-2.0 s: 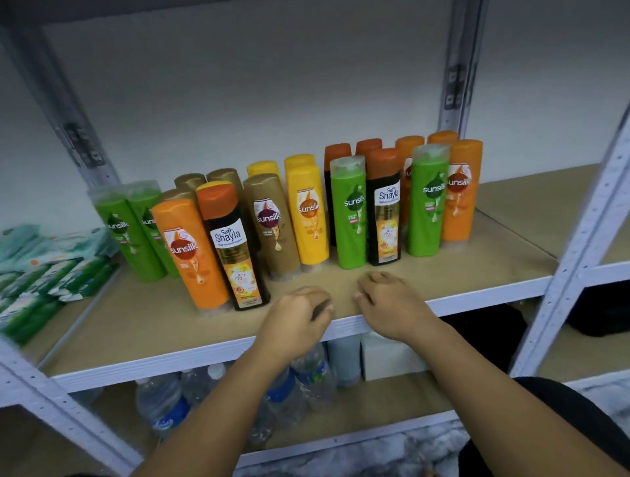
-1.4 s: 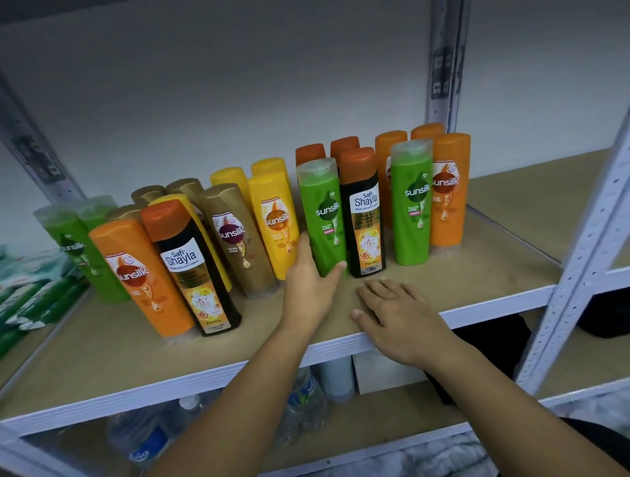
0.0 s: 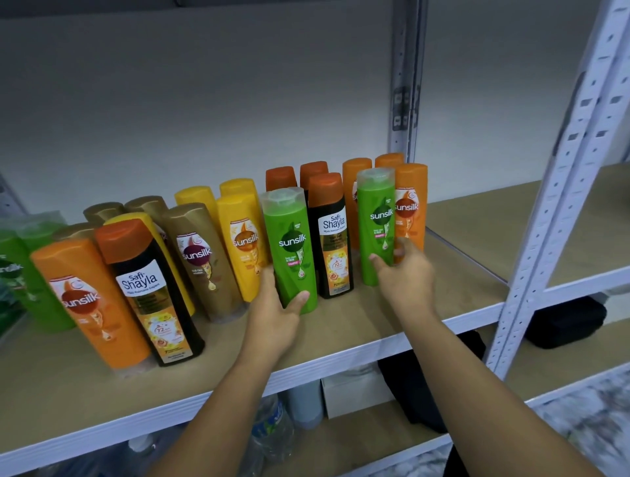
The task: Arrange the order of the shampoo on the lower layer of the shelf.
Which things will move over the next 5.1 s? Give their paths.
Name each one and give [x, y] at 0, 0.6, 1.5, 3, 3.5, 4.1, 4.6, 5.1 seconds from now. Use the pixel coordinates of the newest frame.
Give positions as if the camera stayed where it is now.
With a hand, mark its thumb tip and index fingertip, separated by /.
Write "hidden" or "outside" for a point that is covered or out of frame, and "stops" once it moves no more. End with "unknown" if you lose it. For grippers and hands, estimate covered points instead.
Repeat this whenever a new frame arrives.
green Sunsilk shampoo bottle: [291, 250] [291, 250] [278, 274] outside outside outside outside outside
green Sunsilk shampoo bottle: [377, 226] [372, 227] [349, 265] outside [26, 309] [40, 297] [33, 299] [33, 299]
left hand: [306, 292]/[289, 264] [305, 293]/[286, 265] [294, 325]/[275, 293] outside outside [8, 360]/[10, 338] [36, 417]/[40, 411] [84, 392]/[75, 358]
right hand: [372, 255]/[394, 240] [365, 260]/[392, 246] [349, 312]/[354, 289] [7, 405]/[35, 366] [65, 368]/[59, 338] [68, 358]/[84, 324] [50, 430]/[55, 395] [168, 391]/[180, 360]

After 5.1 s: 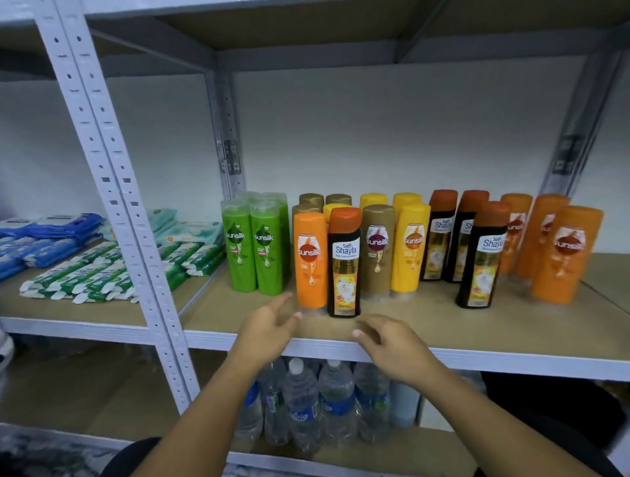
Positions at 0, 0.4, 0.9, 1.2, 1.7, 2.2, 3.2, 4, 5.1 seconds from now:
orange Sunsilk bottle: [310, 262] [310, 260] [351, 265] [382, 263] [390, 261] stops
black Safi Shayla bottle: [345, 263] [344, 262] [385, 263] [417, 263] [425, 260] stops
yellow Sunsilk bottle: [335, 208] [335, 208] [335, 208] [335, 208] [335, 208] [335, 208] [335, 208] [341, 249] [269, 260]
left hand: [300, 313]/[289, 291] [318, 301]/[299, 273] [353, 308]/[347, 283] [385, 303]/[375, 284] [383, 303]/[372, 296] [326, 308]/[318, 311] [316, 287]/[293, 262] [354, 222]/[345, 200] [278, 227]/[268, 209]
right hand: [355, 330]/[356, 314] [344, 306]/[363, 274] [387, 301]/[392, 276] [416, 303]/[424, 277] [426, 308]/[436, 299] [351, 331]/[348, 326] [332, 317]/[329, 304] [336, 316]/[333, 298] [336, 318]/[332, 300]

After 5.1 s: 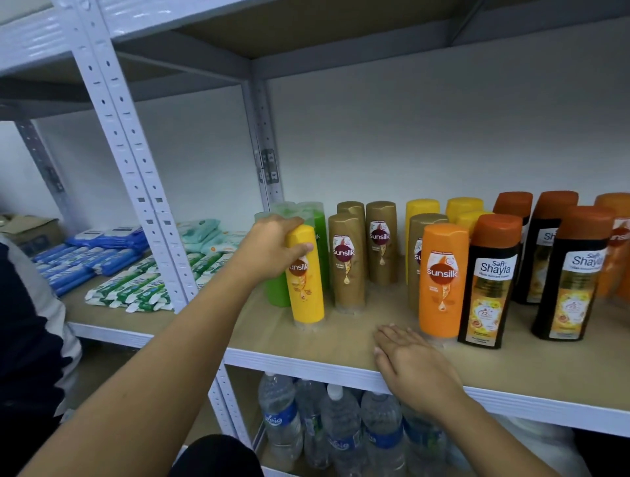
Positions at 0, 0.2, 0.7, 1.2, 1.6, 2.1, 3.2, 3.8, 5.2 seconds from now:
orange Sunsilk bottle: [443, 282] [443, 282] [443, 282] [443, 282] [443, 282] [443, 282] [443, 282] [443, 282] [461, 284]
black Safi Shayla bottle: [489, 281] [489, 281] [489, 281] [489, 281] [489, 281] [489, 281] [489, 281] [489, 281] [522, 273]
gold Sunsilk bottle: [417, 261] [417, 261] [417, 261] [417, 261] [414, 266] [390, 267] [380, 263] stops
left hand: [312, 242]/[302, 221] [310, 250]/[296, 217] [358, 339]/[353, 338] [368, 341]/[361, 336] [365, 341]/[358, 340] [362, 342]/[357, 339] [372, 349]/[363, 354] [441, 347]/[414, 301] [463, 334]/[449, 298]
right hand: [378, 345]/[374, 322] [378, 345]/[374, 321] [378, 346]/[379, 322] [386, 299]/[380, 282] [408, 224]/[416, 205] [377, 228]/[389, 216] [391, 353]/[398, 350] [489, 351]/[490, 339] [523, 320]/[525, 304]

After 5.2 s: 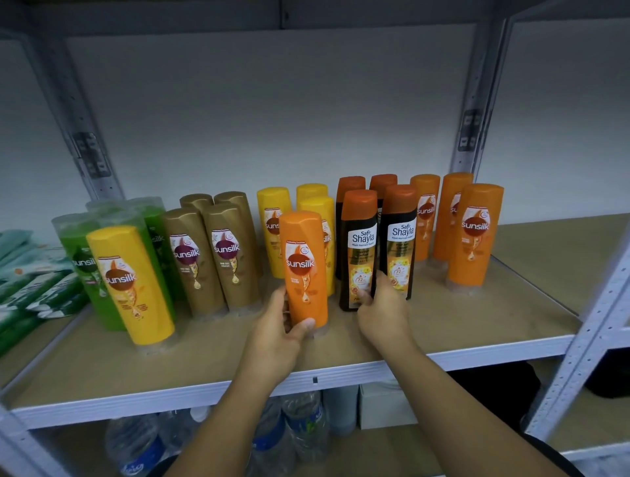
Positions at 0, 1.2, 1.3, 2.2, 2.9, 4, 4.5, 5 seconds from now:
orange Sunsilk bottle: [304, 270] [358, 274] stops
black Safi Shayla bottle: [358, 251] [361, 200] stops
yellow Sunsilk bottle: [132, 287] [132, 287] [132, 287] [132, 287] [132, 287] [194, 296] [277, 267] [279, 254]
left hand: [313, 318]/[298, 285] [336, 288]/[344, 277] [337, 291]/[344, 278] [299, 326]/[297, 310] [180, 373]/[180, 377] [222, 346]/[204, 317] [296, 309]/[281, 288] [293, 294]/[278, 279]
right hand: [365, 293]/[366, 278] [400, 283]/[414, 256] [398, 282]/[412, 255] [357, 333]/[366, 316] [259, 359]/[267, 337] [302, 370]/[310, 364] [351, 358]/[349, 350] [362, 358]/[356, 343]

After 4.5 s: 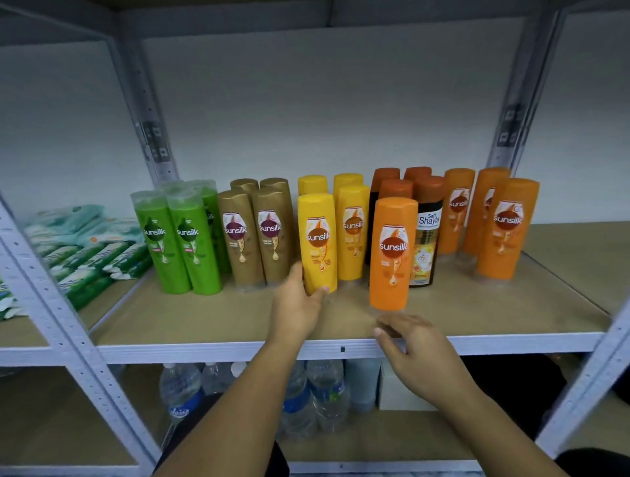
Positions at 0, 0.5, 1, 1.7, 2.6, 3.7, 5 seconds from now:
orange Sunsilk bottle: [393, 255] [393, 255] [393, 255] [392, 257] [392, 257] [436, 255] [472, 235]
left hand: [329, 286]/[316, 266] [326, 273]/[313, 259] [327, 241]/[313, 227] [366, 200]/[357, 176] [353, 237]/[350, 219] [436, 305]/[420, 279] [475, 277]/[455, 255]
right hand: [378, 330]/[376, 325] [388, 333]/[383, 320] [394, 323]/[395, 321] [387, 318]/[404, 295] [384, 309]/[400, 282] [439, 324]/[436, 308] [490, 261]/[510, 248]

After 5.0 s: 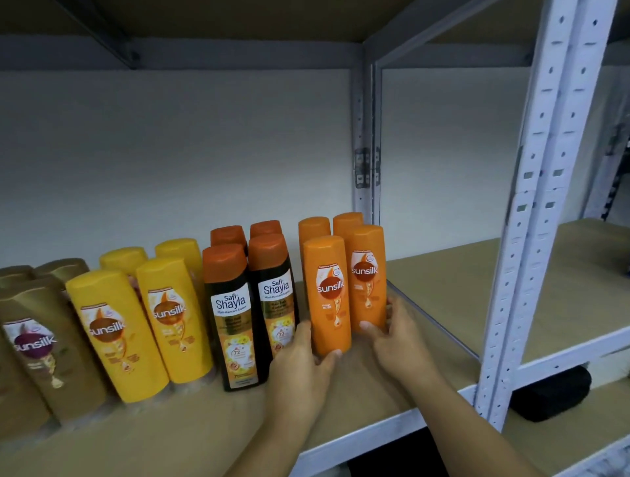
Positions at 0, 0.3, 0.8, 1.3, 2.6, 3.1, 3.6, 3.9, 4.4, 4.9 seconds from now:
left hand: [342, 347]/[318, 321] [343, 341]/[316, 303] [338, 337]/[312, 298] [348, 340]/[340, 315] [277, 440]/[276, 403] [226, 449]/[225, 440] [215, 450]/[216, 425] [224, 384]/[200, 345] [246, 368]/[222, 338] [245, 362]/[222, 344]
right hand: [358, 319]/[376, 299] [365, 315]/[377, 293] [359, 316]/[373, 290] [360, 319]/[373, 289] [313, 420]/[323, 404] [253, 436]/[263, 416] [267, 438]/[282, 428] [277, 364]/[297, 327] [275, 351]/[285, 308] [276, 350]/[288, 311]

